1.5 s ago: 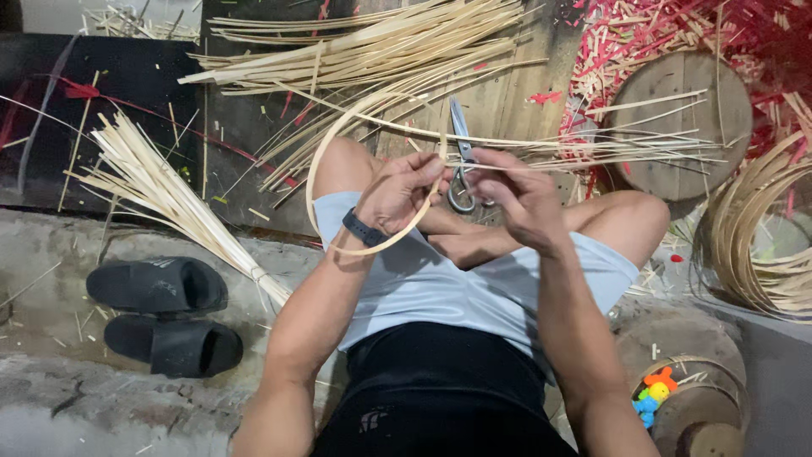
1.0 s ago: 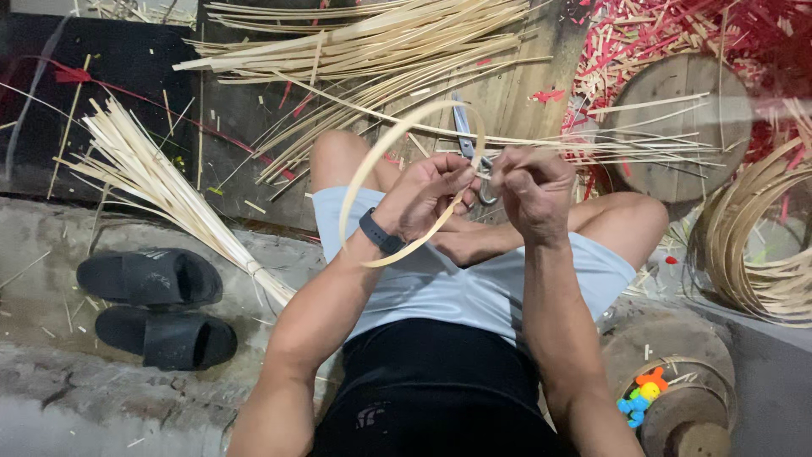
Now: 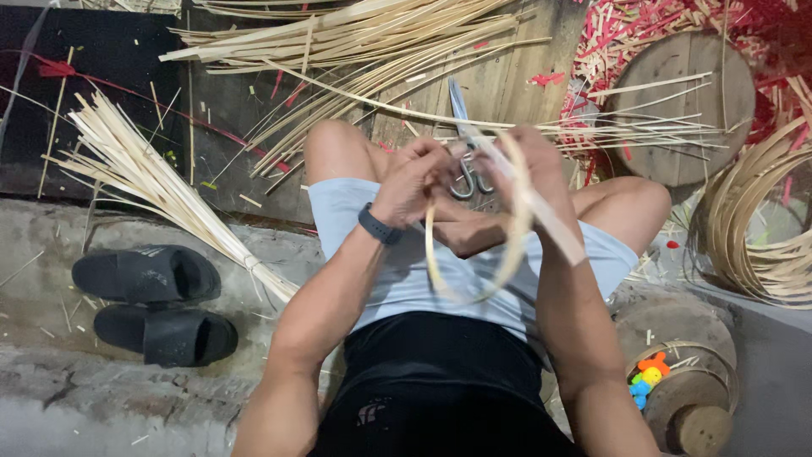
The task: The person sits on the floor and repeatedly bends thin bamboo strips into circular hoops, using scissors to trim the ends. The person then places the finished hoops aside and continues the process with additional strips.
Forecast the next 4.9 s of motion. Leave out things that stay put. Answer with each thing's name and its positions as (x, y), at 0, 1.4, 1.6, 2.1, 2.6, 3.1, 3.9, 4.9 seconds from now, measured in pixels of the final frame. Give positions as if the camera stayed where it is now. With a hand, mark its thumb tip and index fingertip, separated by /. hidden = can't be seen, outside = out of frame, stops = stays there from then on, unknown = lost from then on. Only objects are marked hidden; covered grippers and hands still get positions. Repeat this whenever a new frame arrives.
metal scissors: (467, 146) (472, 139) (472, 140) (479, 205) (653, 196) (466, 196) (458, 175) (452, 149)
bamboo strip hoop: (477, 216) (375, 116) (393, 96) (371, 116) (370, 89) (417, 98) (359, 107) (438, 223)
thin bamboo binding strip: (520, 190) (523, 150) (560, 144) (467, 198) (478, 140) (490, 72) hidden hidden
left hand: (453, 146)/(448, 150) (358, 121)/(374, 110) (365, 120)/(372, 108) (376, 114)/(379, 109) (353, 105)/(356, 100) (394, 124)/(400, 115) (340, 112)/(334, 106) (417, 107)/(432, 160)
right hand: (485, 168)/(489, 153) (473, 176)/(494, 164) (474, 182)/(488, 167) (472, 227)/(486, 213) (593, 188)/(594, 196) (459, 227)/(478, 212) (458, 199)/(478, 192) (429, 173)/(426, 159)

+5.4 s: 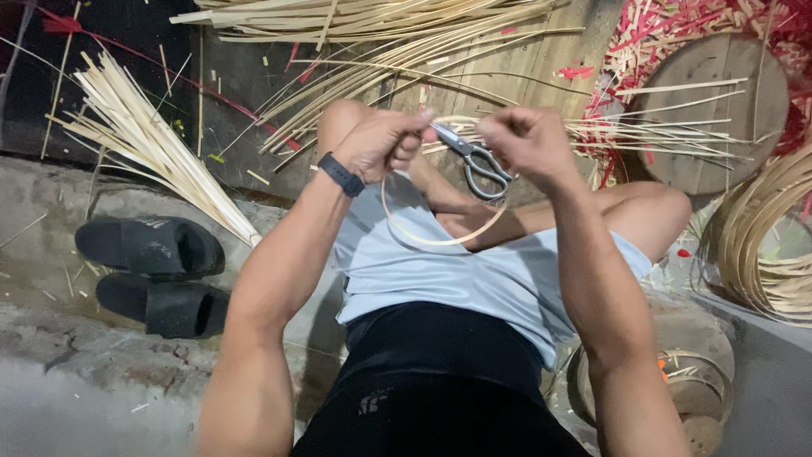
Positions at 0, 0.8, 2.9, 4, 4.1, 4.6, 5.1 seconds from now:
bamboo strip hoop: hidden hidden (79, 50) (358, 152) (356, 153) (364, 163) (387, 160)
left hand: (430, 107)/(428, 136) (326, 96)/(322, 94) outside (348, 118)/(350, 132) (359, 120)/(360, 137) (372, 145)/(364, 160) (373, 147)/(374, 168)
right hand: (484, 127)/(484, 130) outside (507, 37)/(513, 21) (402, 129)/(358, 134) (407, 131)/(358, 135) (387, 152)/(379, 135) (396, 149)/(383, 136)

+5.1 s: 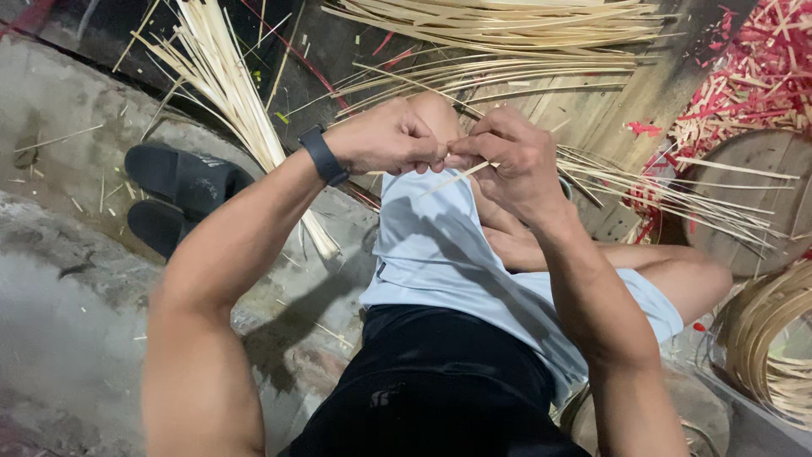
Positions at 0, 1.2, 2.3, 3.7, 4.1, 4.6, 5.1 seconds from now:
bamboo strip hoop: (450, 168) (510, 153) (541, 171) (520, 114) (534, 140) (477, 117) (483, 193)
thin bamboo binding strip: hidden (474, 143) (505, 162) hidden hidden hidden (460, 209)
left hand: (440, 152)/(433, 171) (475, 168)/(480, 181) (496, 183)/(507, 181) (479, 141)/(486, 150) (501, 164)/(512, 154) (463, 135)/(461, 114) (431, 157)/(438, 157)
right hand: (463, 159)/(457, 144) (479, 125)/(488, 132) (495, 119)/(482, 136) (510, 168)/(504, 168) (522, 134)/(510, 131) (461, 139)/(452, 132) (443, 155)/(443, 148)

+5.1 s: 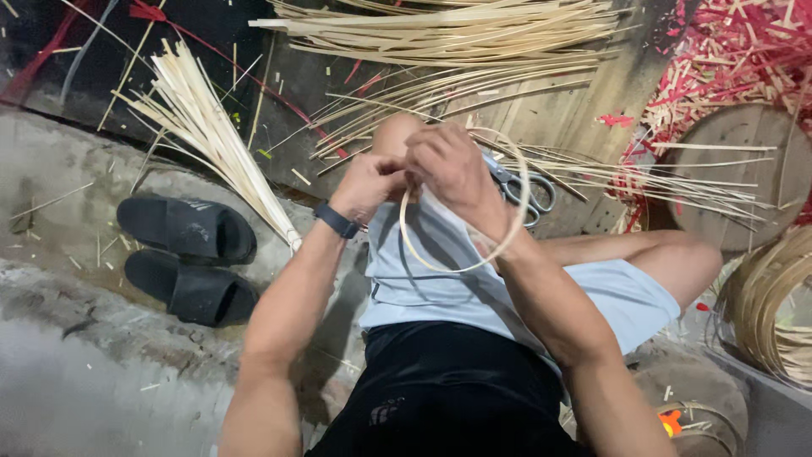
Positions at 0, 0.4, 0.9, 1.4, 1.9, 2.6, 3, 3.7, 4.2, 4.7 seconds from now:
metal scissors: (510, 183) (510, 183) (510, 183) (510, 183) (510, 183) (504, 182) (544, 230) (506, 210) (498, 216) (505, 172)
bamboo strip hoop: (464, 199) (406, 192) (414, 205) (446, 142) (452, 155) (460, 125) (459, 93) (470, 115) (452, 128) (408, 113)
thin bamboo binding strip: (444, 218) (450, 157) (379, 143) (440, 171) (443, 241) (477, 191) (496, 130) (539, 86) (520, 76) hidden
left hand: (409, 171)/(416, 169) (430, 167)/(438, 162) (429, 159)/(439, 164) (420, 148)/(419, 132) (402, 165)/(411, 154) (435, 122)/(436, 122) (402, 91)/(407, 92) (445, 138)/(449, 132) (436, 138)/(439, 135) (371, 111)/(378, 115)
right hand: (418, 169)/(416, 163) (449, 158)/(452, 152) (443, 176)/(446, 167) (446, 162)/(440, 184) (425, 248)/(447, 260) (515, 207)/(530, 191) (544, 242)/(557, 228) (489, 239)/(523, 229) (491, 232)/(512, 223) (510, 202)/(528, 181)

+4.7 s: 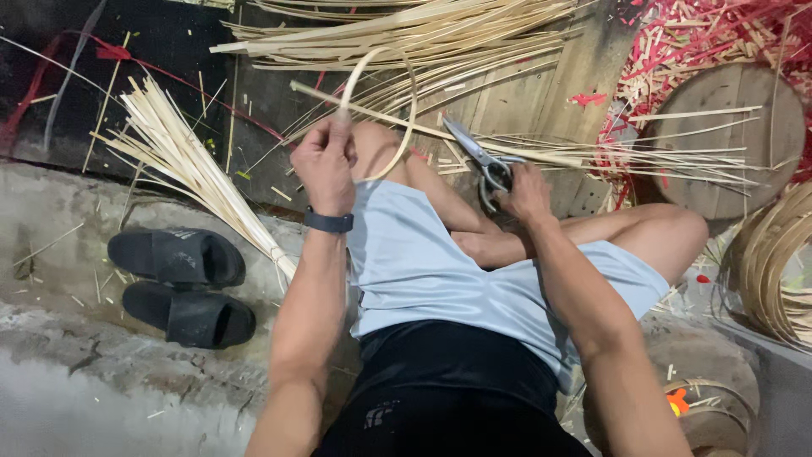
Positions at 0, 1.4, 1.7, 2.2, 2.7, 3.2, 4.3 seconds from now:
bamboo strip hoop: (378, 114) (479, 173) (475, 151) (568, 88) hidden hidden hidden
long flat bamboo strip: (434, 133) (434, 133) (434, 133) (434, 133) (434, 133) (445, 122) (389, 174)
left hand: (340, 116)/(349, 119) (440, 104)/(441, 133) (416, 92)/(410, 123) (375, 121)/(377, 127) (333, 136)/(326, 132) (323, 91)/(323, 93) (177, 165)/(128, 151)
right hand: (495, 192)/(510, 169) (535, 117)/(516, 122) (559, 114)/(524, 131) (575, 83)/(568, 92) (546, 98)/(536, 99) (516, 149)/(505, 155) (606, 118)/(605, 95)

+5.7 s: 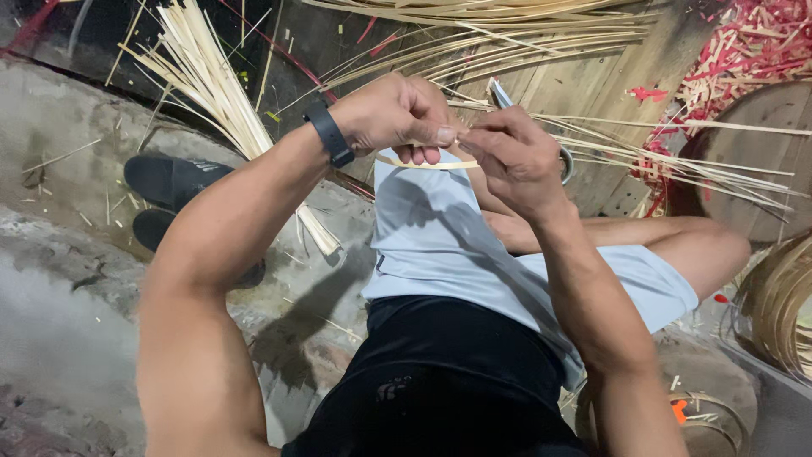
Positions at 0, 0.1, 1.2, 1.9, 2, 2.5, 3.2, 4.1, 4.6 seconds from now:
long flat bamboo strip: (429, 155) (431, 154) (473, 102) (396, 3) outside outside (523, 64) (547, 105) (518, 55)
thin bamboo binding strip: hidden hidden hidden hidden hidden (629, 58) (598, 87) (514, 104) (459, 5)
left hand: (449, 133)/(444, 142) (449, 135)/(443, 146) (408, 91)/(419, 110) (337, 50)/(354, 55) (335, 44)/(350, 48) (445, 50)/(455, 52) (479, 101)/(488, 114) (501, 132)/(506, 144) (485, 119)/(498, 110)
right hand: (471, 146)/(465, 137) (473, 148)/(464, 140) (547, 69)/(522, 84) (510, 35)/(507, 28) (522, 27)/(515, 18) (516, 66)/(518, 66) (507, 98)/(510, 96) (515, 123)/(522, 121) (513, 120)/(515, 106)

